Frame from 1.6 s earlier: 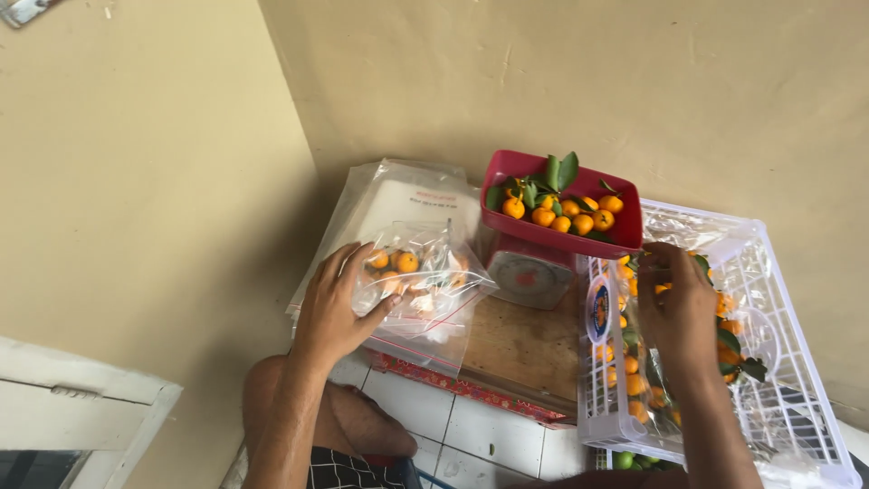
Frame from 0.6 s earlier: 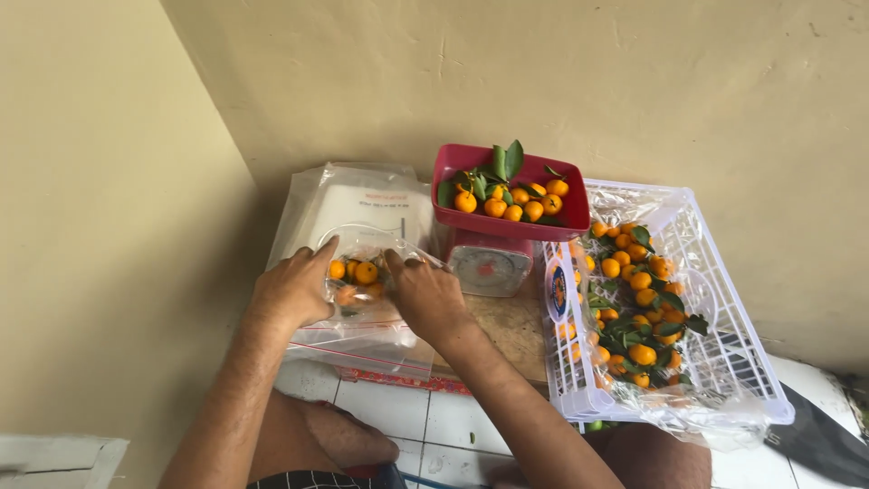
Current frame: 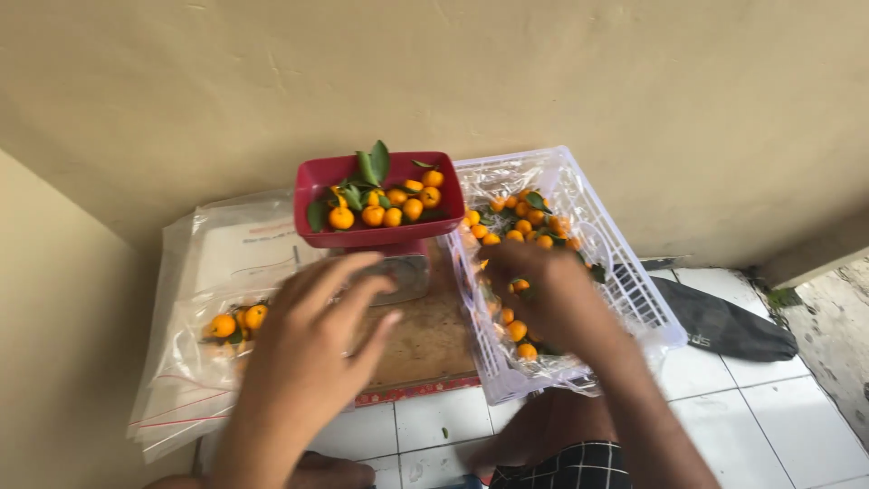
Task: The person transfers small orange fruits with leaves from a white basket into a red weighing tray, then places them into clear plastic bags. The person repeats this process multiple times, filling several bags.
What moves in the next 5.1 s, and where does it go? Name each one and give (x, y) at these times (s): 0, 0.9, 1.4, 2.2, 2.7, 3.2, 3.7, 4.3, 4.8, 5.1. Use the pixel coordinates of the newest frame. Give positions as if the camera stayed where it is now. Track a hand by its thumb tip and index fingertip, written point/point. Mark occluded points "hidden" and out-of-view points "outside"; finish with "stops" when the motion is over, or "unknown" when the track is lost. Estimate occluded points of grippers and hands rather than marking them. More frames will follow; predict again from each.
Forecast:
small orange fruit: hidden (515, 241) (515, 222) (337, 200) (348, 213) (358, 226) stops
small orange fruit with broad leaves: hidden (551, 245) (578, 193) (429, 197) (413, 209) stops
left hand: (393, 315)/(386, 293) (511, 232)/(516, 236) (509, 239)/(521, 205) (332, 207)/(332, 189) (345, 209)/(338, 202) (393, 217)/(394, 210) (538, 295)/(522, 276) (523, 285)/(507, 274) (527, 278)/(513, 270) (526, 277)/(519, 272)
right hand: (496, 279)/(480, 265) (552, 254)/(545, 221) (594, 176)/(573, 176) (451, 184)/(434, 161) (526, 241)/(517, 221) (543, 236)/(535, 225) (564, 244)/(554, 237) (520, 231)/(512, 214) (534, 231)/(527, 211) (537, 230)/(527, 209)

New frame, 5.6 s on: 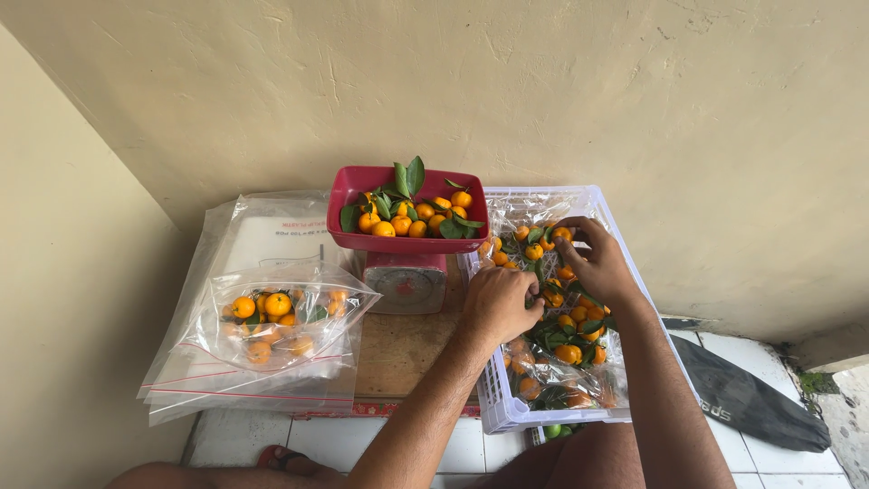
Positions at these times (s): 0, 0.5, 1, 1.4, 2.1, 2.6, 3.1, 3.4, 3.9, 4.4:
small orange fruit with leaf: (561, 235) (560, 228) (467, 182) (421, 193) stops
small orange fruit with leaf: hidden hidden hidden hidden hidden hidden hidden hidden (562, 229) (437, 205)
left hand: (539, 300)/(533, 297) (505, 297)/(513, 292) (401, 338)/(392, 358) (390, 340)/(392, 350) (453, 347)/(449, 358) (504, 305)/(502, 294) (521, 307)/(512, 287) (525, 304)/(516, 286) (524, 290)/(521, 291) (385, 364)/(371, 379)
right hand: (558, 242)/(557, 226) (553, 236)/(560, 217) (467, 193)/(452, 175) (452, 181)/(424, 168) (581, 285)/(569, 271) (576, 295)/(568, 276) (550, 260)/(536, 240) (549, 265)/(542, 250) (567, 241)/(568, 214) (417, 221)/(411, 191)

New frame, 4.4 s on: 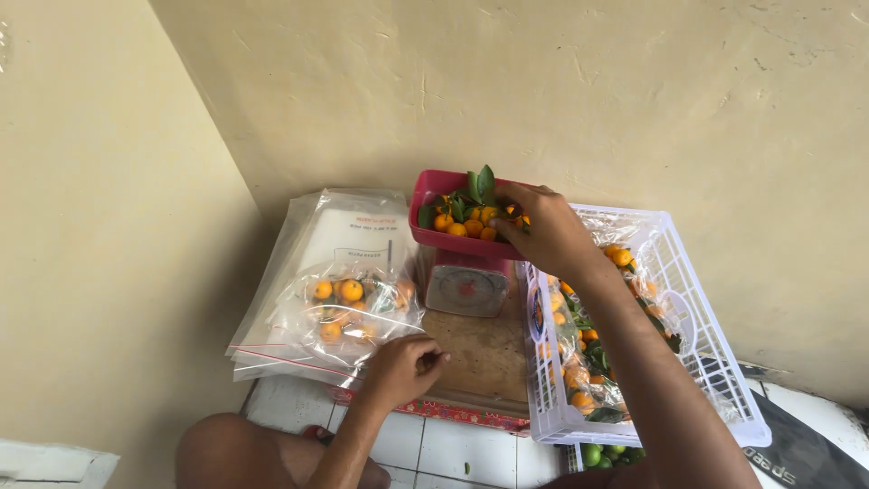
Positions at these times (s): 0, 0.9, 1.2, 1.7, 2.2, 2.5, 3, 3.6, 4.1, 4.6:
small orange fruit with leaf: (512, 212) (480, 231) stops
small round orange fruit: hidden hidden hidden hidden hidden hidden (607, 196) (429, 186) stops
left hand: (446, 356)/(432, 368) (500, 336)/(500, 342) (600, 310)/(599, 305) (560, 299)/(564, 267) (562, 290)/(566, 278) (559, 293)/(565, 281) (588, 300)/(588, 293) (408, 219)/(403, 208) (454, 234)/(456, 219) (584, 324)/(583, 300)
right hand: (495, 224)/(492, 196) (627, 316)/(619, 305) (612, 325)/(610, 307) (610, 311)/(605, 281) (588, 290)/(583, 275) (575, 300)/(567, 279) (604, 207)/(613, 183) (440, 173)/(434, 156) (594, 247)/(587, 223) (627, 298)/(617, 287)

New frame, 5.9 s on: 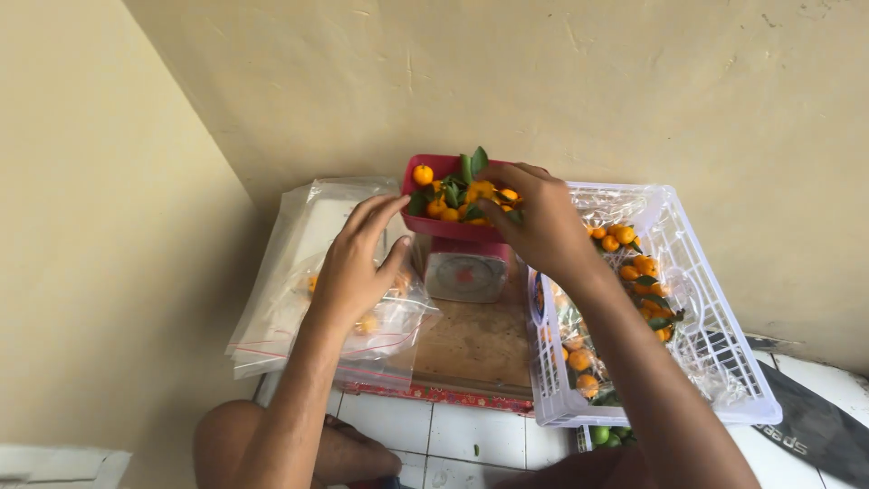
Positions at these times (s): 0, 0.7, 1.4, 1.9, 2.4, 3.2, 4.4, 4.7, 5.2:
clear zip bag of oranges: (373, 307) (373, 307) (349, 308) (354, 306) (348, 294) (367, 302) (356, 296) (346, 298) (344, 298)
small orange fruit with leaf: (481, 192) (507, 198) (507, 198) (507, 198) (507, 198) (507, 198) (501, 187) (327, 290) (342, 283)
left hand: (402, 240)/(408, 201) (409, 246)/(409, 213) (314, 312)/(302, 282) (313, 303)/(341, 295) (327, 307)/(303, 247) (354, 294)/(359, 277) (308, 302)/(306, 257) (309, 312)/(308, 256) (299, 315)/(303, 264)
right hand: (484, 203)/(478, 176) (535, 238)/(520, 220) (382, 334)/(361, 321) (363, 346)/(350, 301) (351, 331)/(334, 259) (536, 223)/(518, 205) (500, 171)/(499, 169) (342, 294)/(341, 284) (369, 271)/(356, 259)

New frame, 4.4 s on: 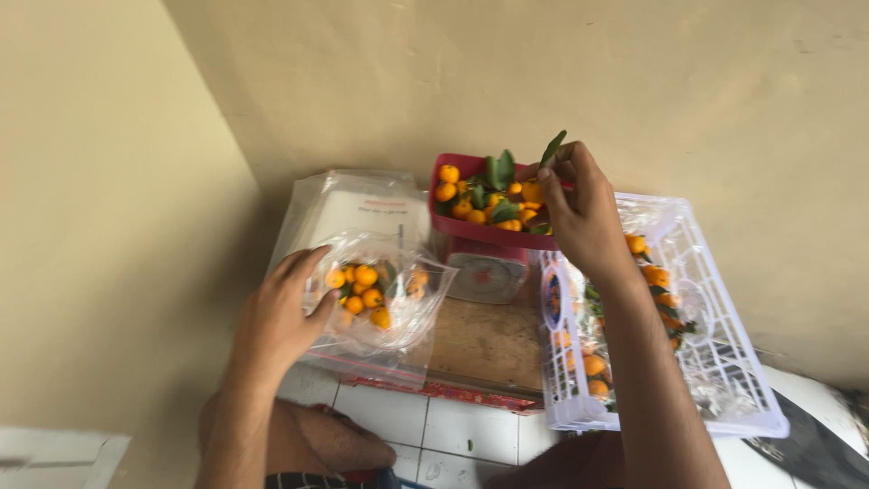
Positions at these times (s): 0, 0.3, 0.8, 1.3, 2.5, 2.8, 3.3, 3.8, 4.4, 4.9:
clear zip bag of oranges: (377, 291) (364, 292) (360, 293) (373, 295) (368, 294) (375, 295) (375, 299) (355, 305) (379, 317) (379, 317)
small orange fruit with broad leaves: (526, 222) (526, 222) (526, 222) hidden hidden hidden (542, 225) (364, 300) (357, 319) (357, 319)
small orange fruit with leaf: (506, 223) (506, 223) (506, 223) (503, 222) (343, 297) (343, 297) (343, 297) (343, 297) (343, 297) hidden
small orange fruit with leaf: (534, 190) (349, 284) (360, 277) (360, 277) (360, 277) (360, 277) (360, 277) (360, 277) (360, 277) hidden
small orange fruit with stem: hidden hidden hidden hidden hidden hidden hidden (522, 221) (529, 205) (546, 200)
left hand: (330, 295)/(329, 248) (329, 305)/(330, 248) (319, 308)/(325, 256) (328, 302)/(336, 261) (316, 293)/(325, 258) (321, 296)/(331, 260) (323, 298)/(329, 258) (320, 303)/(326, 257) (322, 301)/(323, 260) (415, 249)/(426, 237)
right hand: (537, 175)/(535, 173) (366, 288)/(365, 278) (396, 267)/(384, 254) (503, 212)/(494, 207) (469, 216)/(457, 200) (538, 225)/(532, 210) (561, 227)/(542, 220) (363, 308)/(345, 286) (519, 212)/(520, 199) (530, 207)/(525, 185)

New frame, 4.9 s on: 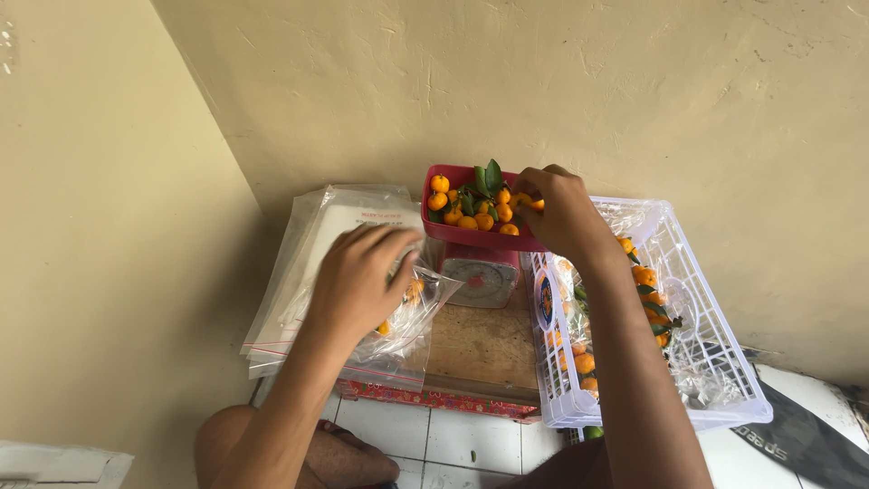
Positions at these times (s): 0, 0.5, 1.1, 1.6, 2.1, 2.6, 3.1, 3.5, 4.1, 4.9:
small orange fruit: (467, 223) (467, 223) (467, 223) (467, 223) (467, 223) (467, 223) (467, 223) (467, 223) (439, 256) (399, 304)
small round orange fruit: (440, 183) hidden hidden (438, 176) (373, 302) (361, 284) (366, 286) hidden hidden hidden
small orange fruit with stem: (534, 204) (411, 287) (412, 300) (415, 311) (415, 311) (415, 311) (415, 311) (415, 311) (415, 311) hidden
small orange fruit with small leaf: (535, 204) (535, 204) (535, 204) (535, 204) (535, 204) (535, 204) (535, 204) (535, 204) (535, 199) (485, 286)
left hand: (414, 254)/(424, 242) (434, 206)/(439, 193) (431, 210)/(435, 195) (435, 187)/(442, 169) (330, 316)/(357, 311) (354, 330)/(361, 300) (356, 328)/(362, 296) (410, 290)/(409, 281) (473, 226)/(473, 215) (394, 314)/(406, 301)
right hand: (520, 212)/(515, 192) (408, 298)/(400, 279) (416, 307)/(406, 293) (455, 312)/(445, 300) (527, 299)/(518, 289) (449, 299)/(437, 290) (467, 287)/(447, 277) (525, 275)/(506, 253) (536, 204)/(531, 190) (492, 303)/(488, 278)

